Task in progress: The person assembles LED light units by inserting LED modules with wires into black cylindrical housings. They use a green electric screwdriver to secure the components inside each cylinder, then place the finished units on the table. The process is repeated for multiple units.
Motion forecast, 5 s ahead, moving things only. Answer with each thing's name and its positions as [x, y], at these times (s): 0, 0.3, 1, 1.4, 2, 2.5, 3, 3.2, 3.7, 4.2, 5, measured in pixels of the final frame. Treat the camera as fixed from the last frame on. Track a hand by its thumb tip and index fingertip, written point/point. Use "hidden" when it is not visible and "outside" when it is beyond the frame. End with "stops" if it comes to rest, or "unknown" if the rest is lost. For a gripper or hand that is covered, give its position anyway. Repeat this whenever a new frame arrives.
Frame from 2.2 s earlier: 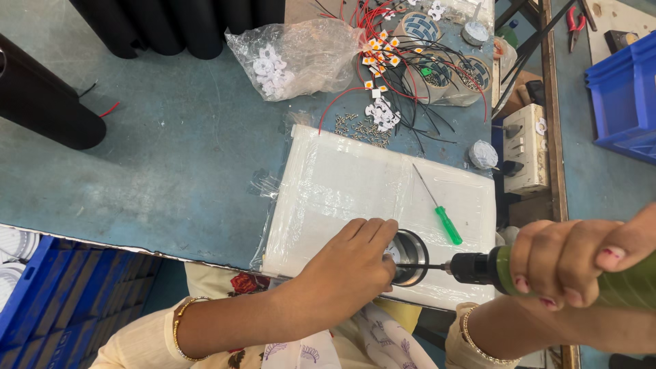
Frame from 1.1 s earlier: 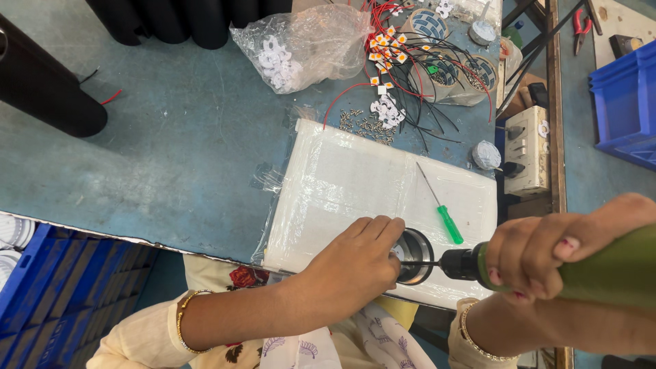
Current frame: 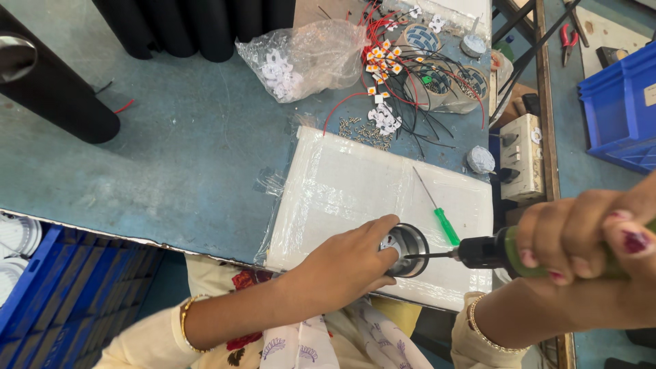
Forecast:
green electric screwdriver: [559, 253] [566, 229] [570, 207] [567, 195] [623, 212] outside stops
black cylindrical housing: [402, 251] [398, 252] [398, 253] [396, 254] [392, 254] [207, 125] [120, 67] [131, 75] stops
black cylindrical housing: [125, 27] [125, 27] [125, 27] [125, 27] [125, 27] [125, 27] [125, 27] [125, 27] outside [411, 224] [426, 251]
left hand: [389, 287]/[386, 259] [402, 287]/[398, 223] [406, 285]/[399, 218] [405, 290]/[393, 223] [403, 291]/[388, 228] [239, 140]/[153, 109] [138, 51]/[60, 11] outside outside [393, 231]/[395, 212] [379, 84]/[375, 81]
right hand: [637, 236]/[621, 219] [590, 217]/[584, 209] [541, 210]/[544, 194] [488, 228]/[496, 211] [635, 228]/[618, 216] [587, 243]/[585, 244] [390, 232]/[409, 214] [379, 231]/[391, 215] [378, 228]/[381, 222] [357, 252]/[406, 208] [409, 254]/[420, 213]

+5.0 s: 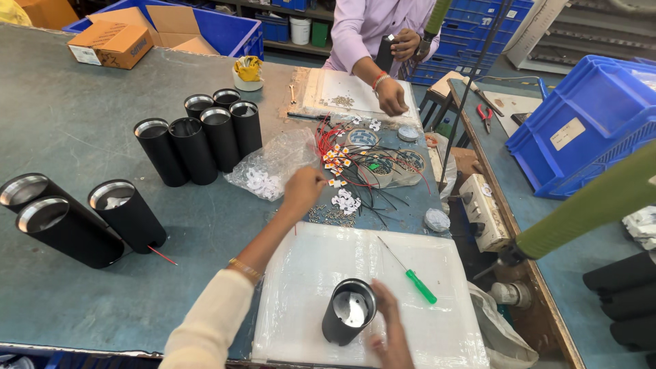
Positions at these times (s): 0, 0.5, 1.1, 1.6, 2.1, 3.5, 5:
LED module with red and black wires: [335, 183] [370, 252] [410, 314] [359, 344] [349, 368] [377, 363] [368, 344]
left hand: [326, 182]/[323, 181] [342, 259]/[339, 252] [303, 293]/[303, 284] [342, 299]/[336, 300] [333, 309]/[327, 310] [336, 323]/[332, 319] [319, 336]/[323, 325]
right hand: [370, 324]/[375, 282] [389, 254]/[389, 235] [437, 299]/[441, 277] [397, 289]/[403, 282] [377, 303]/[375, 290] [354, 316]/[355, 304] [353, 310]/[355, 302]

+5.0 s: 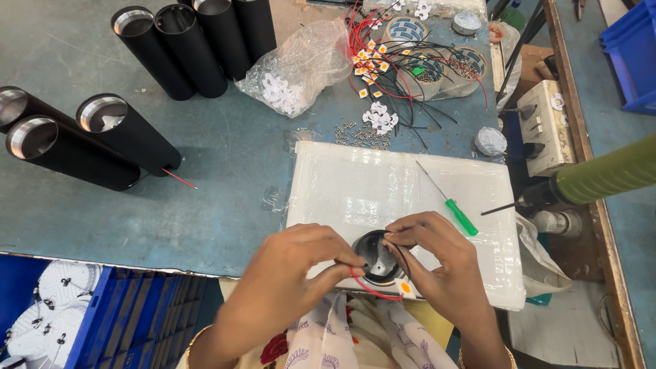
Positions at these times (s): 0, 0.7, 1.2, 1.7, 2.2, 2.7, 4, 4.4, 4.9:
black cylindrical housing: [376, 258] [376, 258] [376, 258] [376, 258] [380, 242] [371, 245] stops
LED module with red and black wires: [406, 288] [394, 281] [387, 262] [398, 236] [386, 227] [384, 231] [380, 229] stops
left hand: [352, 277]/[356, 266] [353, 282]/[348, 269] [369, 261]/[361, 264] [383, 246]/[385, 232] [375, 236]/[379, 227] [372, 237]/[378, 233] stops
right hand: [389, 248]/[392, 240] [385, 246]/[391, 240] [397, 259]/[390, 244] [403, 242]/[400, 231] [357, 270]/[371, 228] [620, 166]/[629, 160] [502, 143]/[503, 139] [500, 141]/[499, 137] [509, 148]/[509, 144]

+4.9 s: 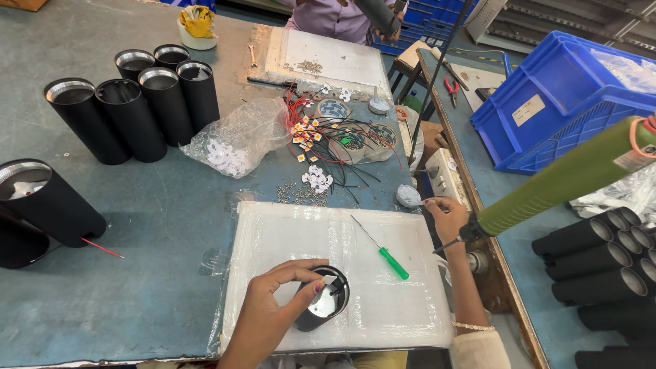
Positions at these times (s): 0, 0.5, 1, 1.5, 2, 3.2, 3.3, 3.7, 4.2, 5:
thin paste applicator stick: [425, 201] [441, 205] [544, 246] [358, 270] [340, 278] [337, 286] [342, 282] [332, 290] [342, 277] [344, 284]
left hand: [318, 289]/[322, 287] [317, 290]/[324, 283] [317, 285]/[320, 286] [310, 280]/[316, 295] [307, 276]/[317, 292] [305, 277]/[326, 273] [304, 277]/[325, 271] stops
right hand: [427, 202]/[427, 199] [453, 211]/[451, 207] [568, 261]/[559, 261] [386, 272]/[376, 263] [358, 288]/[360, 276] [361, 285]/[356, 282] [364, 280]/[365, 274] [356, 288]/[349, 287] [362, 272]/[359, 271] [367, 281]/[369, 282]

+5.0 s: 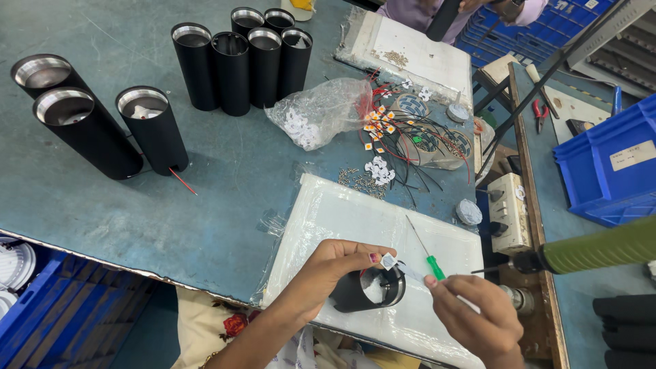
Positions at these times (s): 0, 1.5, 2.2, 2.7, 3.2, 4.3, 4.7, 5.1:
LED module with red and black wires: [388, 261] [391, 283] [391, 288] [388, 282] [382, 282] hidden hidden hidden
thin paste applicator stick: [418, 277] [463, 247] [484, 227] stops
left hand: [375, 258]/[390, 256] [379, 283]/[386, 282] [385, 294]/[384, 290] [386, 298]/[382, 282] [381, 295]/[377, 278] [365, 282]/[367, 277] stops
right hand: [432, 281]/[437, 283] [457, 248]/[457, 240] [406, 295]/[400, 283] [407, 292]/[405, 281] [397, 295]/[393, 286] [395, 291]/[394, 289] [415, 311]/[399, 295] [406, 308]/[392, 297]

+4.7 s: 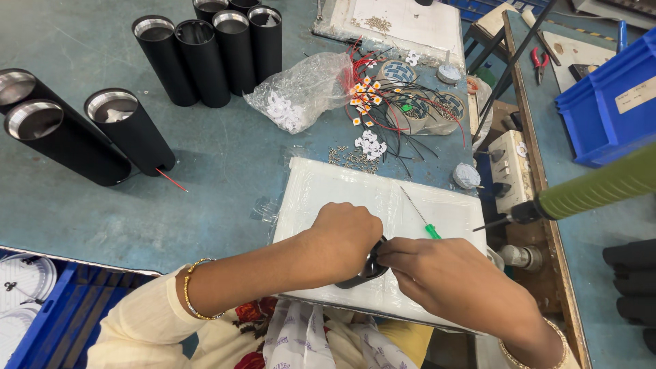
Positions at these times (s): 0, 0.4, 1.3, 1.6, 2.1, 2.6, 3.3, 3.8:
black cylindrical housing: [364, 264] [364, 264] [364, 264] [364, 264] [364, 264] [364, 264] [358, 270] [369, 290]
LED module with red and black wires: hidden hidden hidden hidden hidden hidden [361, 269] [371, 288]
left hand: [357, 258]/[359, 247] [359, 256]/[358, 247] [358, 260]/[357, 250] [362, 264]/[358, 250] [356, 264]/[357, 248] [357, 264]/[357, 254] [357, 308]/[375, 232] [374, 320]/[370, 248]
right hand: [402, 277]/[387, 262] [394, 275]/[381, 265] [382, 283]/[372, 265] [378, 285]/[371, 267] [376, 284]/[368, 267] [377, 286]/[365, 268] [386, 299]/[369, 274] [395, 329]/[380, 292]

